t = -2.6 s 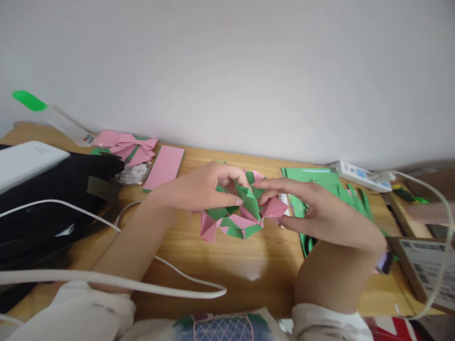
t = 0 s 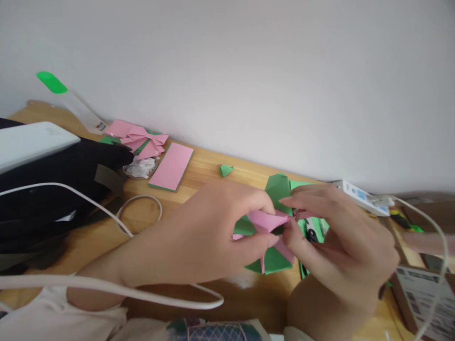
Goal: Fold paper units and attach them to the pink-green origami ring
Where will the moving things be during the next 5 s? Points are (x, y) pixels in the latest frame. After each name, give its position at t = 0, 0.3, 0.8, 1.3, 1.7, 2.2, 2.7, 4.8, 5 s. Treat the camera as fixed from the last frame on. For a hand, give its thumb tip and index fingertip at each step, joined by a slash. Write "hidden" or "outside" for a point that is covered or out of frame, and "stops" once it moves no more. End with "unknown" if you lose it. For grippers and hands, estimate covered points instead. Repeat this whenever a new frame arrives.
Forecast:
pink and green origami ring: (267, 232) (249, 236) (257, 252) (265, 198) (256, 215) (243, 226) (244, 226) (234, 228) (235, 229)
left hand: (273, 230)/(266, 235) (264, 204)/(259, 213) (286, 223)/(275, 222) (272, 190)/(274, 189) (234, 223)/(237, 212) (219, 254)/(216, 246) (222, 268)/(221, 245) (212, 253)/(213, 236) (212, 256)/(214, 234)
right hand: (287, 216)/(282, 211) (296, 216)/(296, 213) (303, 224)/(310, 223) (290, 205)/(290, 200) (259, 231)/(257, 239) (238, 264)/(225, 258) (243, 266)/(230, 278) (231, 255)/(219, 268) (234, 254)/(221, 269)

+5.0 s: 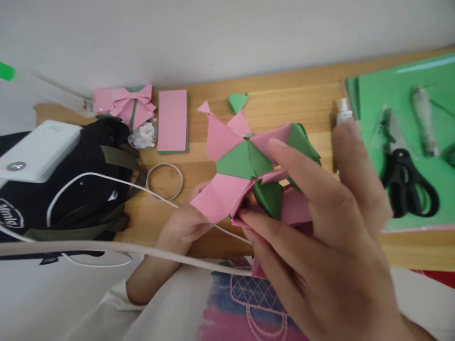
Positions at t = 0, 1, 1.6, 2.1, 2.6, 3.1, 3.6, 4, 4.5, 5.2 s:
pink and green origami ring: (259, 180) (261, 181) (270, 174) (272, 176) (265, 184) (265, 183) (264, 182) (262, 183) (266, 182) (265, 187)
left hand: (231, 219)/(235, 189) (236, 218)/(242, 194) (242, 212)/(236, 196) (255, 218)/(249, 205) (246, 217)/(244, 220) (244, 212)/(242, 215) (243, 213)/(245, 200) (249, 224)/(246, 218) (249, 214)/(243, 224) (247, 213)/(245, 226)
right hand: (259, 216)/(247, 231) (266, 220)/(253, 229) (268, 214)/(259, 217) (268, 219)/(262, 218) (263, 223)/(259, 223) (265, 220)/(259, 227) (262, 223)/(251, 227) (265, 223)/(253, 231) (270, 217)/(257, 227) (275, 220)/(259, 234)

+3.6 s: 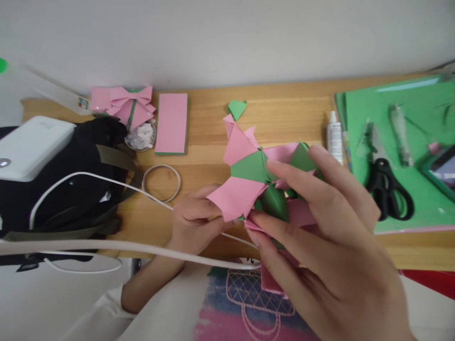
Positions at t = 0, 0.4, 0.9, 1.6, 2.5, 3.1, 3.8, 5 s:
left hand: (241, 215)/(244, 202) (248, 225)/(245, 219) (248, 215)/(242, 225) (245, 215)/(243, 228) (239, 215)/(247, 215) (239, 216)/(246, 222) (238, 222)/(242, 224) (245, 213)/(249, 217)
right hand: (262, 224)/(250, 228) (264, 223)/(252, 232) (269, 218)/(256, 228) (274, 221)/(258, 234) (261, 222)/(249, 231) (272, 216)/(258, 226) (272, 221)/(256, 226) (271, 218)/(264, 219)

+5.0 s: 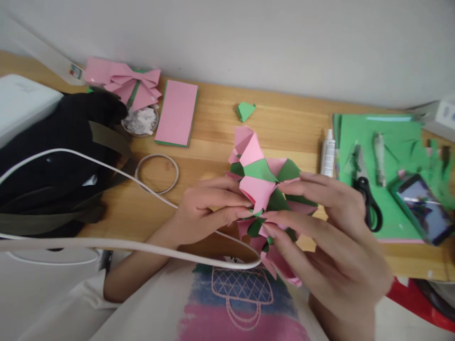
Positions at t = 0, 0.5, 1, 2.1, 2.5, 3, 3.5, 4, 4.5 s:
left hand: (252, 213)/(254, 216) (257, 220)/(259, 220) (255, 223)/(257, 227) (258, 224)/(258, 230) (260, 221)/(260, 229) (260, 225)/(252, 229) (253, 223)/(251, 228) (255, 225)/(253, 225) (251, 222)/(252, 224)
right hand: (274, 219)/(271, 219) (282, 222)/(275, 223) (283, 224)/(275, 235) (287, 234)/(276, 236) (275, 230)/(268, 229) (275, 226)/(265, 234) (272, 226)/(266, 234) (275, 232)/(260, 229) (279, 227)/(259, 229)

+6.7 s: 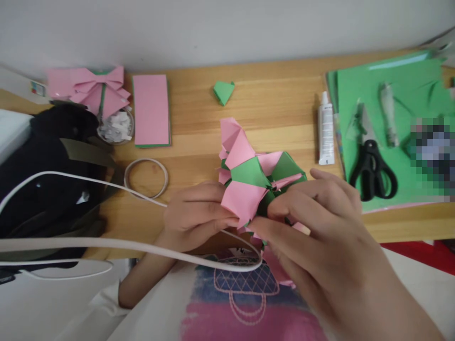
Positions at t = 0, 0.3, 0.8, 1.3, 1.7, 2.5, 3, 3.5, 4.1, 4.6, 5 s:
pink and green origami ring: (260, 186) (258, 185) (258, 184) (257, 183) (257, 181) (273, 201) (266, 199) (271, 180) (282, 133) (276, 100) (275, 96)
left hand: (241, 221)/(243, 230) (237, 222)/(238, 224) (239, 225)/(240, 232) (231, 219)/(239, 218) (236, 207)/(237, 205) (263, 247)/(265, 230) (255, 231)/(264, 220) (221, 199)/(230, 189) (267, 167)/(268, 111) (258, 41)/(267, 30) (271, 92)/(272, 68)
right hand: (270, 227)/(254, 239) (268, 227)/(253, 234) (260, 220)/(255, 234) (265, 223)/(258, 234) (274, 235)/(265, 225) (298, 223)/(305, 209) (288, 228)/(286, 213) (294, 229)/(315, 207) (304, 132)/(349, 45) (317, 28)/outside outside

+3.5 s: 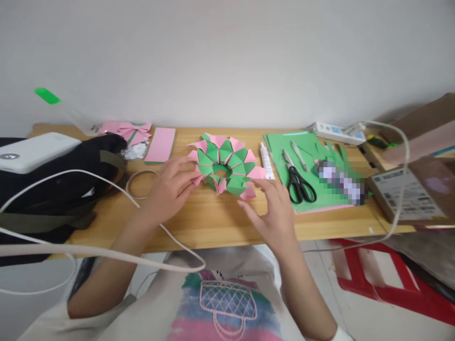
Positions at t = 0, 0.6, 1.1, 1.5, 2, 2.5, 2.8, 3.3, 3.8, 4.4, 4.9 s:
pink and green origami ring: (223, 169) (221, 140) (223, 134) (224, 134) (225, 132) (226, 131) (226, 133) (226, 135) (226, 136) (225, 133) (226, 132)
left hand: (196, 181)/(203, 178) (218, 156)/(213, 131) (213, 115)/(218, 113) (222, 132)/(222, 124) (220, 126)/(225, 121) (220, 126)/(224, 122) (220, 125)/(223, 121) (220, 126)/(225, 122) (219, 125)/(222, 123) (218, 123)/(222, 115) (219, 124)/(225, 119)
right hand: (240, 200)/(248, 183) (232, 143)/(233, 117) (230, 114)/(229, 108) (231, 108)/(232, 107) (245, 114)/(242, 97) (239, 111)/(238, 99) (236, 116)/(230, 108) (237, 120)/(231, 107) (235, 121)/(230, 116) (234, 111)/(230, 122) (240, 109)/(233, 110)

